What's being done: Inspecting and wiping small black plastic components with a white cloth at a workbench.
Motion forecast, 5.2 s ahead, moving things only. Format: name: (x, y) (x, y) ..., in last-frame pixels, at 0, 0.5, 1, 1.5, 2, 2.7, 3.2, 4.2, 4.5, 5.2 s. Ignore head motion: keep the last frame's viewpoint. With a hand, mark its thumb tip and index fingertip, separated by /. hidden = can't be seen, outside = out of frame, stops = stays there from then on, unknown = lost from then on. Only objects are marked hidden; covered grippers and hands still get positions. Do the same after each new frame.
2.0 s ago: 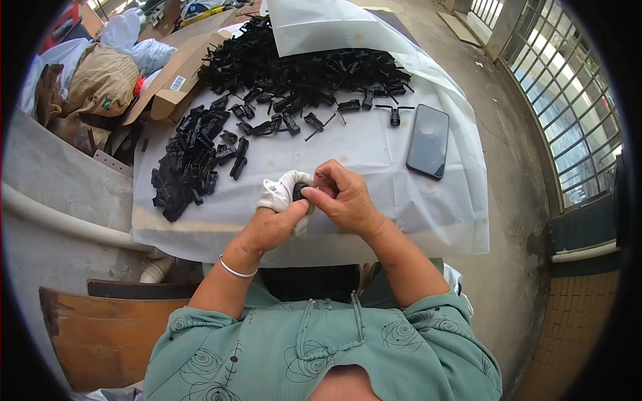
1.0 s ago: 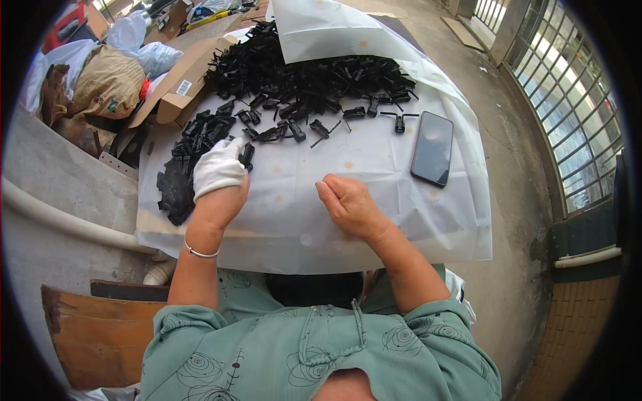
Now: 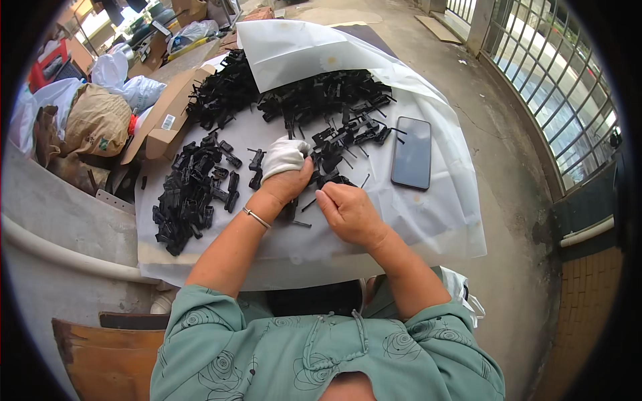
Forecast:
black plastic clip: hidden hidden (308, 209) (297, 234) (292, 244) (293, 228) (287, 236) (289, 231) (289, 230) (284, 234)
handful of black plastic clips: (326, 155) (326, 170) stops
left hand: (308, 157)/(306, 149) (243, 159)/(251, 151) (302, 211)/(302, 190) (304, 244)/(304, 212) (277, 234)/(293, 233) (297, 240)/(292, 224) (294, 237)/(290, 222) (291, 238)/(290, 225) (295, 240)/(292, 226) (290, 240)/(286, 223)
right hand: (317, 195)/(330, 203) (327, 202)/(339, 207) (310, 219)/(310, 192) (304, 238)/(302, 226) (307, 240)/(292, 230) (304, 225)/(310, 222) (294, 230)/(303, 238) (295, 231)/(302, 243) (295, 233)/(303, 246) (290, 230)/(299, 243)

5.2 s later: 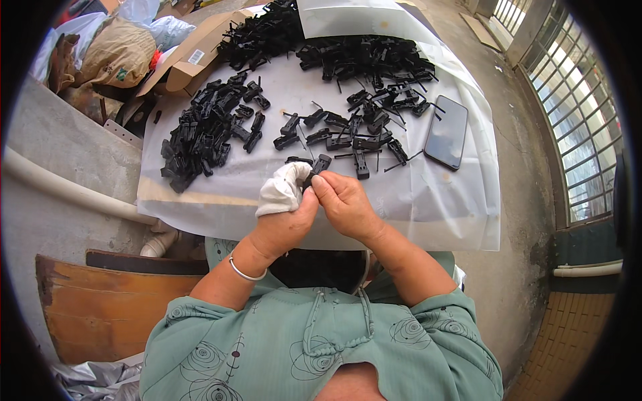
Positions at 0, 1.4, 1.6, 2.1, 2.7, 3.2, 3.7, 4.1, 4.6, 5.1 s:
black plastic clip: (307, 183) (293, 187) (288, 181) (296, 199) (298, 197) (296, 198) hidden hidden hidden hidden
black plastic clip: (321, 163) (321, 163) (321, 163) (321, 163) (321, 163) (321, 163) (317, 162) (301, 176) (311, 184) (296, 175)
left hand: (312, 190)/(310, 172) (305, 195)/(298, 173) (294, 192)/(288, 165) (292, 203)/(302, 179) (305, 205)/(311, 193) (297, 209)/(303, 192) (274, 171)/(277, 159) (300, 170)/(302, 159) (313, 198)/(313, 179) (304, 182)/(300, 161)
right hand: (314, 179)/(320, 196) (310, 189)/(314, 197) (313, 199)/(308, 183) (309, 202)/(309, 191) (308, 201)/(315, 211) (302, 200)/(314, 210) (330, 186)/(338, 181) (316, 201)/(327, 188) (320, 187)/(325, 198) (318, 190)/(323, 196)

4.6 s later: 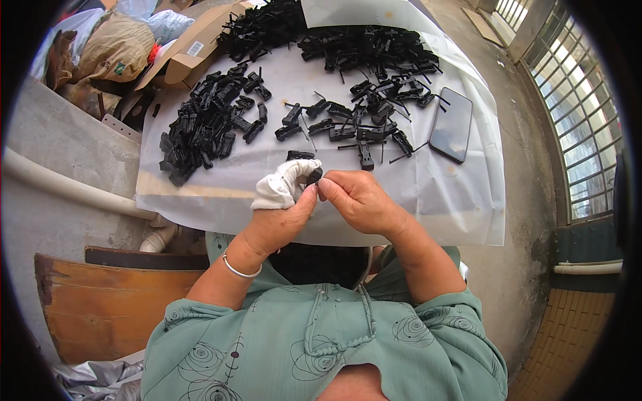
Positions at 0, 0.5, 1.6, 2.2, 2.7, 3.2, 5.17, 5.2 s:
black plastic clip: (313, 176) (297, 167) (273, 164) hidden hidden hidden hidden hidden
black plastic clip: hidden hidden hidden hidden (276, 106) (291, 167) (301, 177) (302, 177)
left hand: (315, 190)/(315, 171) (305, 174)/(302, 152) (280, 172)/(281, 145) (275, 148)/(271, 127) (275, 126)/(274, 117) (298, 184)/(289, 159) (303, 184)/(310, 165) (306, 187)/(314, 169)
right hand: (322, 179)/(327, 191) (320, 183)/(325, 188) (304, 181)/(312, 185) (310, 178)/(322, 169) (312, 162)/(314, 142) (291, 184)/(294, 194) (312, 185)/(319, 182) (311, 186)/(319, 184)

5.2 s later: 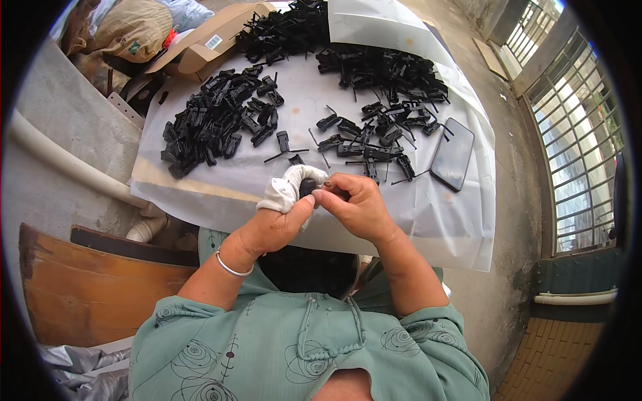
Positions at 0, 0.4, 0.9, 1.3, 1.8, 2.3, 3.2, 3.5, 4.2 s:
black plastic clip: hidden hidden hidden hidden (282, 192) (296, 245) (301, 285) (290, 276) (269, 250)
left hand: (312, 198)/(321, 181) (311, 195)/(319, 182) (278, 143)/(277, 124) (260, 84)/(264, 80) (283, 202)/(282, 181) (297, 260)/(291, 233) (290, 302)/(300, 279) (291, 288)/(295, 263) (277, 262)/(284, 230)
right hand: (315, 197)/(323, 197) (314, 190)/(319, 201) (317, 181)/(323, 197) (315, 190)/(328, 200) (304, 220)/(305, 211) (312, 258)/(321, 258) (291, 284)/(306, 290) (296, 288)/(306, 288) (304, 280)/(304, 274)

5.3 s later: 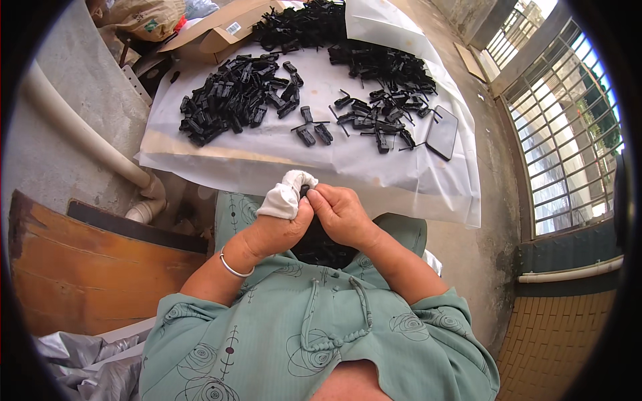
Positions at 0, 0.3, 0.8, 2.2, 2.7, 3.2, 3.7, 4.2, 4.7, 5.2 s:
black plastic clip: (323, 133) (320, 133) (294, 124) (332, 135) (339, 150) (338, 152) hidden hidden hidden hidden
black plastic clip: hidden hidden hidden (382, 140) (382, 140) (382, 140) (370, 141) (356, 150) (358, 145) (349, 146)
left hand: (305, 201)/(314, 186) (273, 129)/(270, 103) (278, 133)/(283, 126) (338, 144)/(334, 128) (339, 160)/(346, 148) (338, 161)/(342, 150) (305, 126)/(304, 99) (345, 146)/(348, 142) (347, 159)/(348, 144) (339, 160)/(340, 144)
right hand: (310, 193)/(315, 203) (323, 128)/(328, 128) (313, 142)/(311, 134) (347, 150)/(348, 156) (347, 152)/(349, 152) (342, 156)/(344, 166) (365, 150)/(375, 148) (353, 163)/(356, 142) (356, 151)/(359, 158) (348, 151)/(353, 162)

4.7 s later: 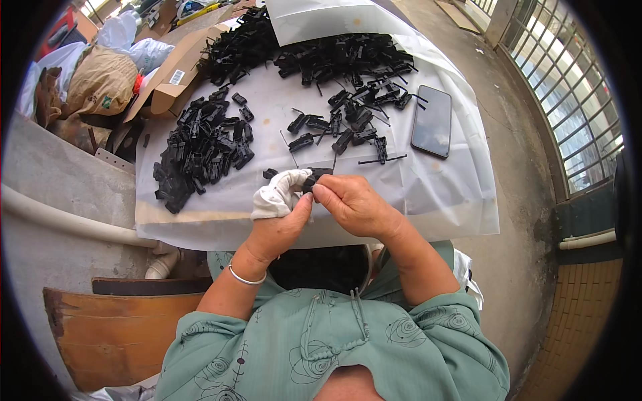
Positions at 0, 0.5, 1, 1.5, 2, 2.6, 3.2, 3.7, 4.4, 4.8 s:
black plastic clip: (310, 184) (304, 186) (289, 178) (299, 191) (293, 192) hidden hidden hidden hidden hidden
black plastic clip: (322, 172) (322, 172) (322, 172) (322, 172) (322, 172) (295, 172) (311, 191) (301, 187) (282, 180) (299, 193)
left hand: (310, 197)/(310, 178) (305, 198)/(302, 178) (297, 182)/(287, 159) (303, 197)/(311, 184) (295, 199)/(301, 185) (285, 183)/(284, 170) (305, 197)/(308, 179) (305, 196)/(301, 176) (283, 179)/(285, 160) (306, 202)/(311, 186)
right hand: (315, 188)/(324, 193) (308, 188)/(320, 197) (316, 190)/(322, 193) (312, 195)/(316, 193) (297, 198)/(305, 203) (322, 186)/(318, 173) (307, 189)/(318, 192) (306, 189)/(315, 201) (318, 194)/(320, 188) (306, 191)/(316, 191)

